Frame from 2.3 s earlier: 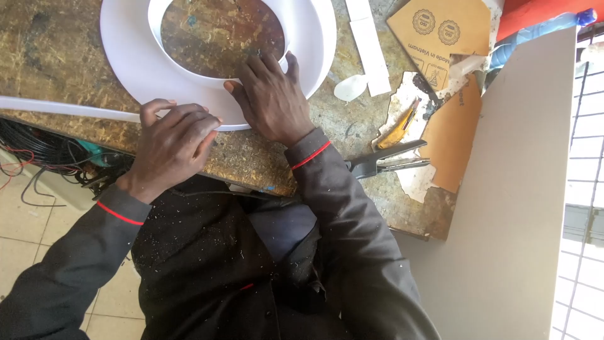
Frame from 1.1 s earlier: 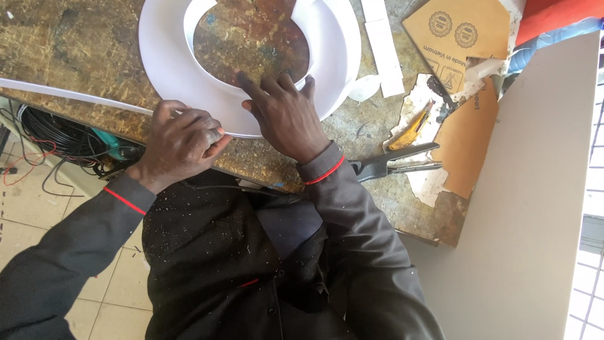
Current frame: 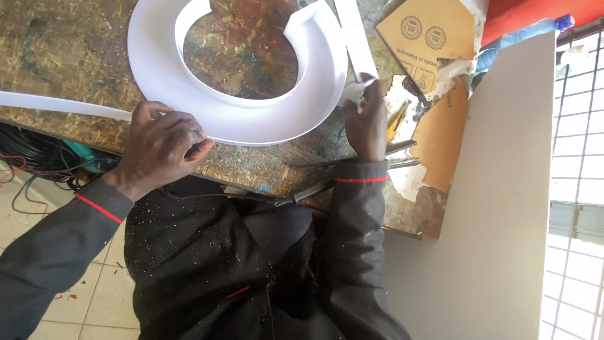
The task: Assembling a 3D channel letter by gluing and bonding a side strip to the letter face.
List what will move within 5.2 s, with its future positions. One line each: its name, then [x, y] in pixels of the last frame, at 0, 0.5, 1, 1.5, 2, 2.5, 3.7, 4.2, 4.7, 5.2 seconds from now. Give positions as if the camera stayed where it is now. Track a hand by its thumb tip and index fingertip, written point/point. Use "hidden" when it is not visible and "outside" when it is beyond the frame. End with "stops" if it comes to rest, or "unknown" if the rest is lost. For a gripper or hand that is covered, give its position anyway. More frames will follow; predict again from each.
white C-shaped channel letter: [241, 121] [238, 126] [226, 129] [224, 121] [226, 118] [235, 116] [240, 117] [232, 116] [215, 108] [214, 109]
long white side strip: [90, 110] [78, 106] [107, 113] [110, 109] [116, 108] [113, 99] [102, 99] [100, 103] [79, 108] [86, 104]
small white glue bottle: [354, 93] [292, 87] [257, 101] [252, 103] [256, 98] [266, 103] [368, 97] stops
left hand: [205, 139]/[201, 139] [205, 139]/[198, 146] [209, 147]/[200, 155] [210, 147]/[206, 150] [209, 147]/[204, 149] [211, 129]/[216, 123] [206, 131]/[210, 118] [204, 133]/[209, 123] [211, 136]/[206, 134] [209, 130]/[205, 128]
right hand: [346, 107]/[361, 77] [285, 91]/[300, 68] [241, 98]/[247, 79] [237, 103]/[246, 85] [239, 96]/[245, 78] [250, 94]/[255, 85] [359, 108]/[367, 89] [246, 94]/[247, 69] [229, 96]/[223, 93] [234, 96]/[225, 86]

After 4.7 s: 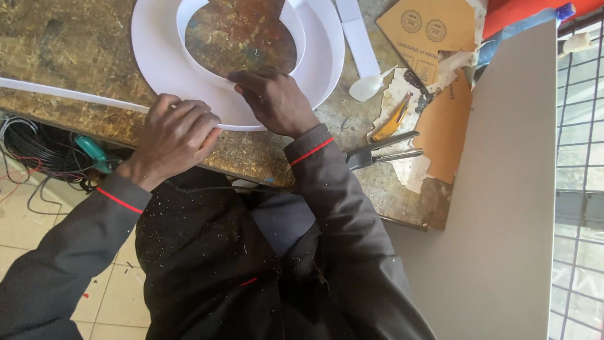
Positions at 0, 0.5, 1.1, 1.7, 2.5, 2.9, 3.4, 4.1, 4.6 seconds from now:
white C-shaped channel letter: [222, 99] [221, 100] [221, 102] [220, 100] [234, 111] [238, 109] [236, 108] stops
long white side strip: [94, 99] [100, 96] [97, 92] [110, 99] [130, 106] [124, 103] [118, 98] [135, 97] [147, 100]
left hand: [218, 127]/[213, 125] [216, 122]/[212, 120] [217, 122]/[211, 128] [222, 123]/[215, 126] [225, 128]/[211, 130] [223, 126]/[212, 127] [213, 125]/[207, 129] [232, 127]/[215, 127] [231, 127]/[216, 121]
right hand: [235, 86]/[229, 83] [239, 86]/[230, 77] [247, 89]/[231, 78] [244, 87]/[228, 76] [245, 90]/[233, 69] [251, 83]/[242, 66] [251, 81]/[240, 71] [250, 84]/[242, 80] [368, 97]/[371, 87]

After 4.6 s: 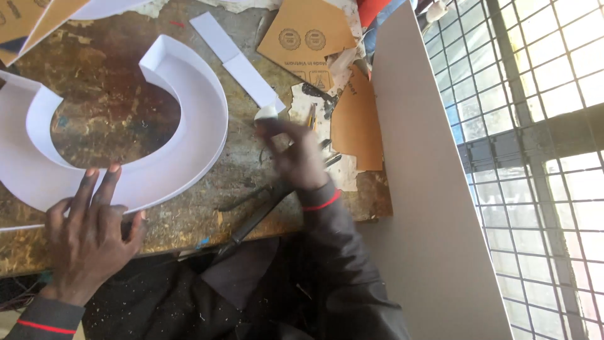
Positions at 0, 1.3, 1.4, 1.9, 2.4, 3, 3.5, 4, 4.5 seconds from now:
long white side strip: [21, 228] [22, 226] [18, 225] outside [9, 229] outside outside outside outside
red utility knife: hidden [303, 26] [297, 24] [284, 16] [278, 159] [260, 151] stops
brown paper-backed acrylic offcut with printed seals: [304, 42] [237, 49] [232, 56] stops
left hand: [137, 211]/[117, 212] [138, 207]/[119, 202] [137, 208]/[113, 193] [137, 209]/[118, 213] [140, 209]/[118, 212] [123, 218]/[121, 217] [116, 222]/[120, 222] [113, 219]/[119, 218] [120, 218]/[123, 217]
right hand: [259, 134]/[258, 124] [294, 60]/[303, 73] [297, 45]/[299, 52] [309, 34]/[295, 22] [296, 142]/[278, 138] [201, 164]/[185, 161] [129, 171]/[115, 169] [134, 174]/[94, 165] [139, 178]/[111, 170]

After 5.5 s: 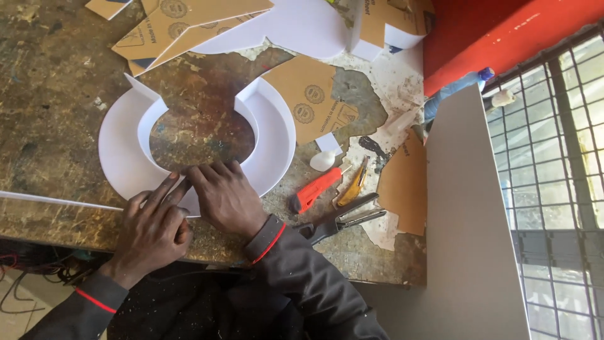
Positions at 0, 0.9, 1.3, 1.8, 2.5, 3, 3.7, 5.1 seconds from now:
white C-shaped channel letter: [191, 200] [188, 199] [184, 197] [187, 194] [187, 194] [189, 188] [191, 187] [184, 181]
long white side strip: [66, 202] [45, 201] [34, 199] [27, 196] [30, 198] [43, 202] [40, 205] [60, 199]
left hand: [180, 217]/[183, 217] [179, 218]/[178, 224] [178, 219]/[179, 220] [179, 220]/[181, 221] [180, 222]/[191, 208] [185, 214]/[195, 199] [179, 210]/[201, 192] [184, 210]/[192, 205]
right hand: [204, 186]/[189, 178] [204, 193]/[190, 177] [197, 189]/[185, 164] [201, 191]/[187, 169] [198, 195]/[181, 174] [200, 188]/[177, 165] [208, 181]/[186, 163] [208, 180]/[194, 162]

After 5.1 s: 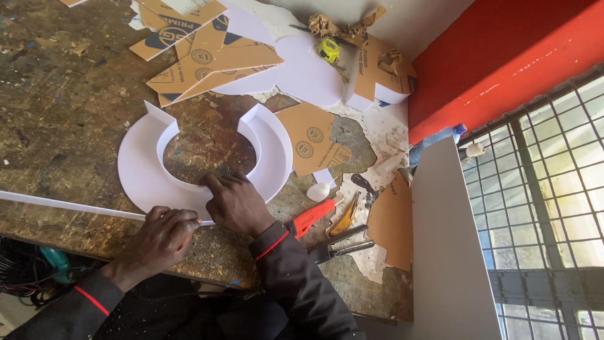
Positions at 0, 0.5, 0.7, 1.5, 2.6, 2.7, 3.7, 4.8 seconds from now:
long white side strip: [80, 208] [69, 204] [66, 204] [56, 203] [74, 209] [79, 210] [87, 238] [72, 236]

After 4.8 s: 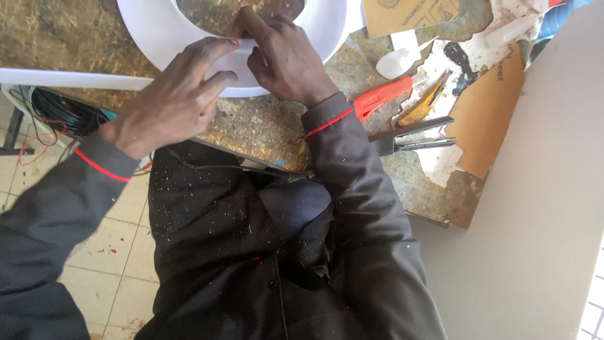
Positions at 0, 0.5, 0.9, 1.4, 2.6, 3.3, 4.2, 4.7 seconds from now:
white C-shaped channel letter: [236, 66] [241, 58] [250, 64] [247, 58] [250, 53] [243, 58] [246, 55] [250, 55]
long white side strip: [85, 80] [109, 79] [124, 83] [84, 81] [87, 76] [76, 80] [61, 78] [57, 78]
small white glue bottle: [397, 62] [397, 62] [397, 62] [301, 77] [242, 93] [239, 103] hidden hidden
red utility knife: [381, 97] [381, 97] [381, 97] [381, 97] [385, 77] [270, 81] [266, 104] [255, 89]
left hand: [215, 93]/[229, 77] [245, 92]/[236, 71] [254, 99]/[237, 69] [266, 124]/[249, 65] [259, 96]/[232, 80] [256, 108]/[237, 83] [242, 94]/[247, 73] [241, 97]/[241, 84]
right hand: [261, 56]/[242, 36] [265, 55]/[239, 1] [435, 74]/[462, 69] [289, 86]/[308, 62] [377, 83]/[388, 65] [242, 91]/[259, 47] [256, 104]/[254, 83] [246, 95]/[247, 85]

